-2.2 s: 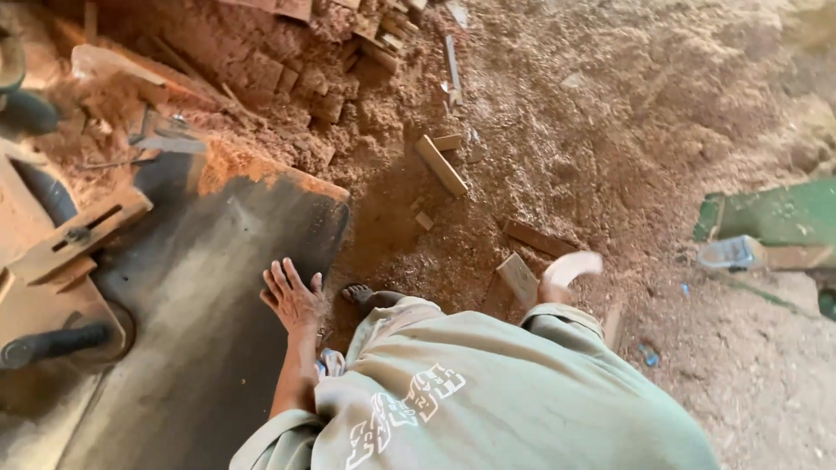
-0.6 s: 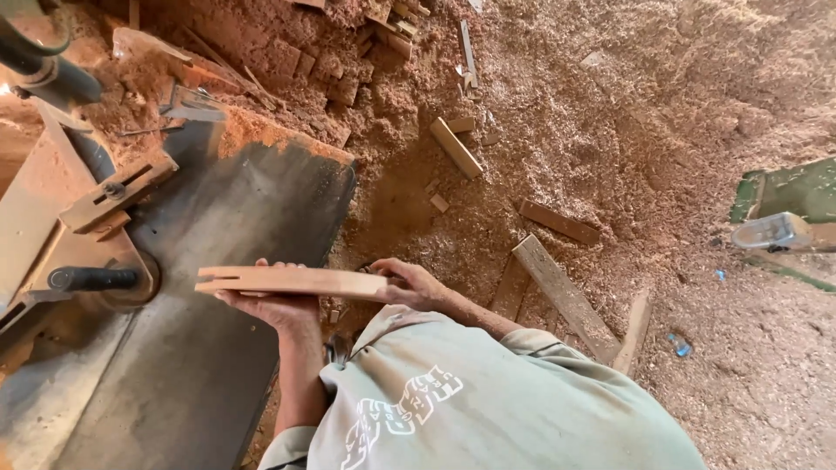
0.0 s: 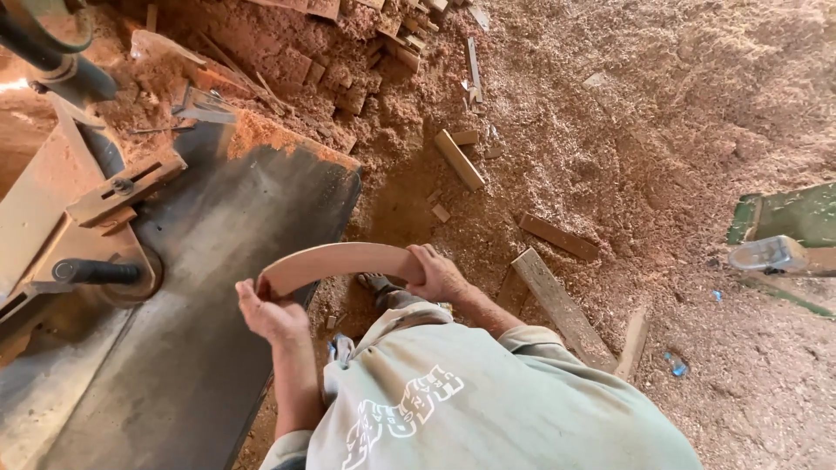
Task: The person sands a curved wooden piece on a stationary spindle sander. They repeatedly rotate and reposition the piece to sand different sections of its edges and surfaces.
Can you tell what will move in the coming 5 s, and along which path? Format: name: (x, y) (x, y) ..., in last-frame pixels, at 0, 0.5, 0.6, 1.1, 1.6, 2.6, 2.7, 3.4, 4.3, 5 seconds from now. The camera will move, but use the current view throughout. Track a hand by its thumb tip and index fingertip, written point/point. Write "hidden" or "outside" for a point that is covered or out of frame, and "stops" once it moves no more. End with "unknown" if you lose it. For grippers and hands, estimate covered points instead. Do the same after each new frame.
curved wooden piece: (342, 257) (394, 230) (378, 232) (299, 244) (275, 245) (251, 271) (248, 276) (237, 280) (226, 281) (215, 281)
left hand: (237, 286)/(244, 285) (258, 378)/(261, 382) (270, 364)/(270, 369) (266, 309)/(271, 317) (283, 275)/(292, 283) (218, 291)/(228, 300) (215, 294)/(224, 302) (202, 294)/(209, 302) (195, 294)/(201, 303) (177, 295)/(188, 302)
right hand: (409, 291)/(407, 247) (435, 277)/(447, 246) (421, 277)/(430, 246) (355, 259)/(350, 228) (331, 250)/(312, 217) (288, 297)/(264, 256) (283, 304)/(260, 262) (277, 306)/(252, 268) (266, 306)/(242, 269) (254, 304)/(241, 269)

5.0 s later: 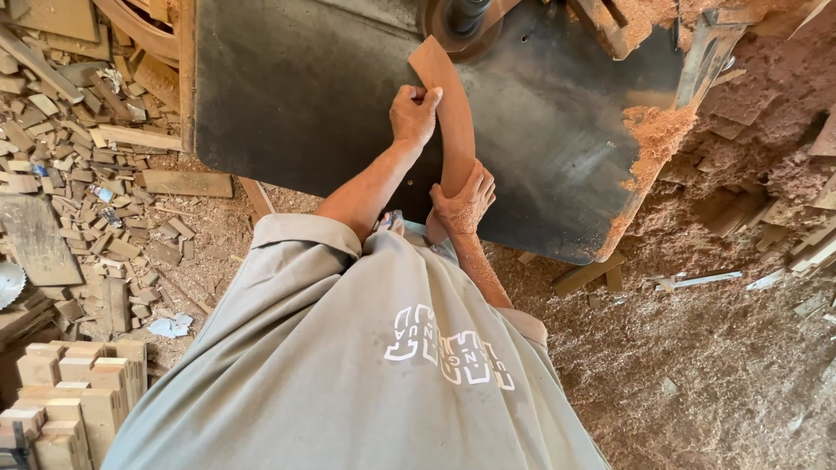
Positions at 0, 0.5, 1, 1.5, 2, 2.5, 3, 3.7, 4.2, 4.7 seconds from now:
curved wooden piece: (458, 133) (459, 130) (460, 127) (460, 125) (460, 123) (458, 116) (461, 113) (459, 104) (454, 92) (442, 80)
left hand: (438, 90)/(429, 97) (437, 87)/(428, 95) (435, 88)/(424, 94) (434, 87)/(424, 93) (431, 85)/(420, 92) (423, 82)/(423, 95) (422, 75)/(416, 86) (421, 70)/(418, 85) (415, 68)/(407, 79) (403, 64)/(396, 78)
right hand: (436, 188)/(475, 161) (441, 185)/(477, 156) (444, 185)/(480, 149) (447, 183)/(482, 145) (451, 181)/(483, 140) (455, 171)/(480, 136) (459, 168)/(483, 126) (457, 155)/(473, 147) (454, 139)/(474, 124) (451, 130)/(468, 113)

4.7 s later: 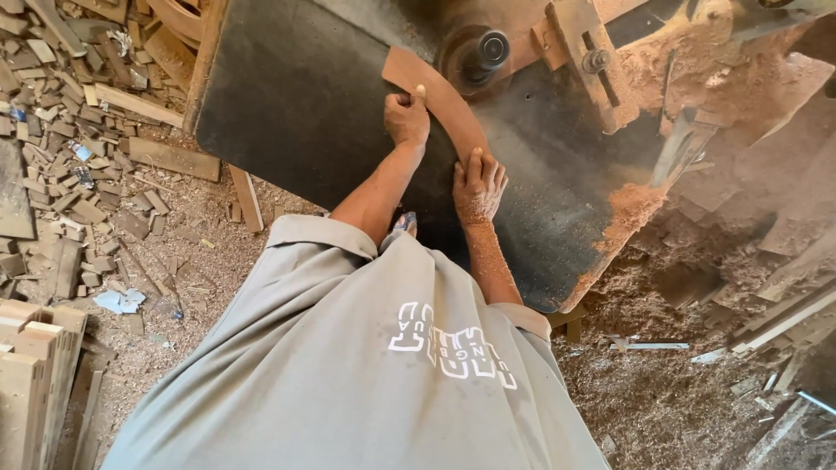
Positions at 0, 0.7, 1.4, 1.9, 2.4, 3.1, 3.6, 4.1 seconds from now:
curved wooden piece: (456, 114) (449, 105) (440, 94) (433, 89) (419, 83) (406, 82) (396, 82) (387, 83)
left hand: (422, 90)/(412, 101) (405, 78)/(397, 98) (401, 87)/(361, 34) (390, 83)/(351, 37) (376, 85)/(335, 43) (358, 92)/(311, 59) (349, 95)/(299, 69) (339, 102)/(291, 81)
right hand: (456, 161)/(476, 149) (457, 148)/(471, 132) (454, 137)/(465, 118) (447, 128)/(461, 109) (442, 122)/(451, 99) (432, 112)/(434, 91) (426, 107)/(424, 85) (419, 103)/(414, 84)

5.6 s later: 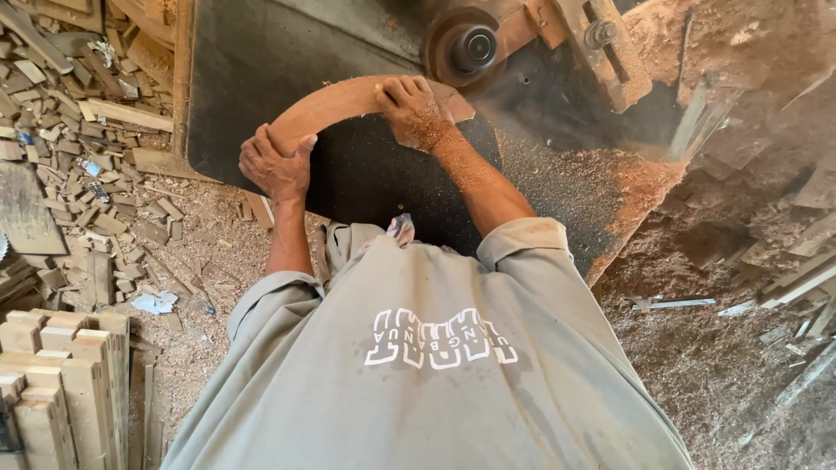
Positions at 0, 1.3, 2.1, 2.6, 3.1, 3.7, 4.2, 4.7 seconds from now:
curved wooden piece: (345, 99) (336, 96) (328, 90) (324, 85) (318, 79) (291, 139) (321, 178) (397, 215)
left hand: (313, 138)/(265, 127) (305, 139)/(258, 133) (297, 134)/(249, 128) (294, 131)/(246, 124) (286, 127)/(237, 119) (262, 180)/(197, 158) (295, 208)/(279, 171) (366, 249)/(345, 219)
right hand: (386, 103)/(377, 90) (372, 107)/(367, 86) (361, 100)/(357, 78) (356, 95)/(354, 75) (346, 90)/(348, 72) (306, 159)/(305, 146) (409, 230)/(424, 219) (468, 225)/(473, 223)

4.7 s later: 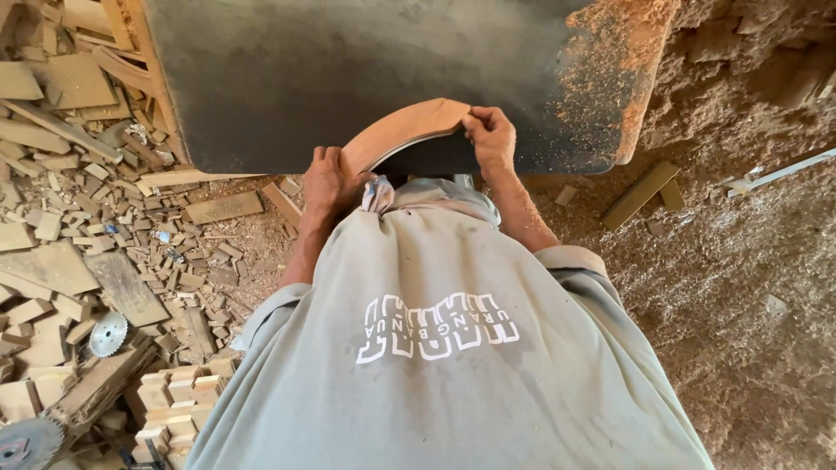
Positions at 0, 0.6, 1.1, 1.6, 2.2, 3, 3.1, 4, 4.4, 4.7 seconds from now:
curved wooden piece: (389, 132) (452, 121) (488, 128) (476, 128) (472, 138) (427, 157) stops
left hand: (372, 179)/(343, 157) (436, 165)/(405, 147) (475, 144)/(448, 129) (374, 120)/(383, 136) (391, 177)/(391, 184) (380, 220)/(370, 212) (381, 222)/(373, 216) (385, 220)/(378, 215) stops
right hand: (467, 116)/(472, 112) (501, 153)/(508, 155) (552, 131)/(586, 99) (565, 109)/(585, 91) (543, 125)/(587, 81) (520, 132)/(532, 116) (519, 130)/(530, 112) (522, 117)/(524, 117) (514, 115)/(525, 106) (521, 119)/(522, 109)

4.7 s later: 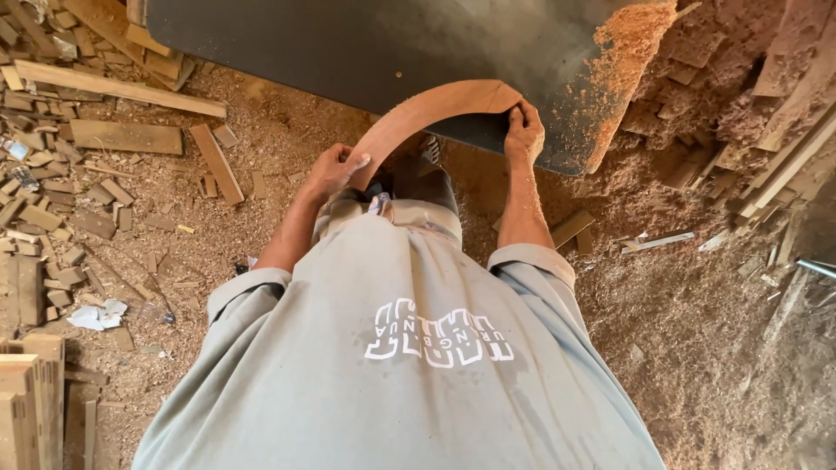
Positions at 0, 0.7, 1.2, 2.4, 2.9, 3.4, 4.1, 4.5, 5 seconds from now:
curved wooden piece: (423, 108) (430, 103) (468, 77) (491, 61) (462, 58) (445, 40) (443, 28) stops
left hand: (368, 158)/(358, 158) (375, 155)/(365, 156) (429, 146)/(438, 180) (436, 34)/(427, 53) (437, 9)/(423, 22) outside/(419, 3) outside outside outside
right hand: (517, 102)/(519, 95) (520, 105)/(521, 105) (451, 131)/(440, 145) (488, 108)/(515, 59) (437, 102)/(483, 57) (416, 73)/(464, 52) (415, 74)/(460, 48) (414, 69)/(460, 44) (413, 66)/(459, 41)

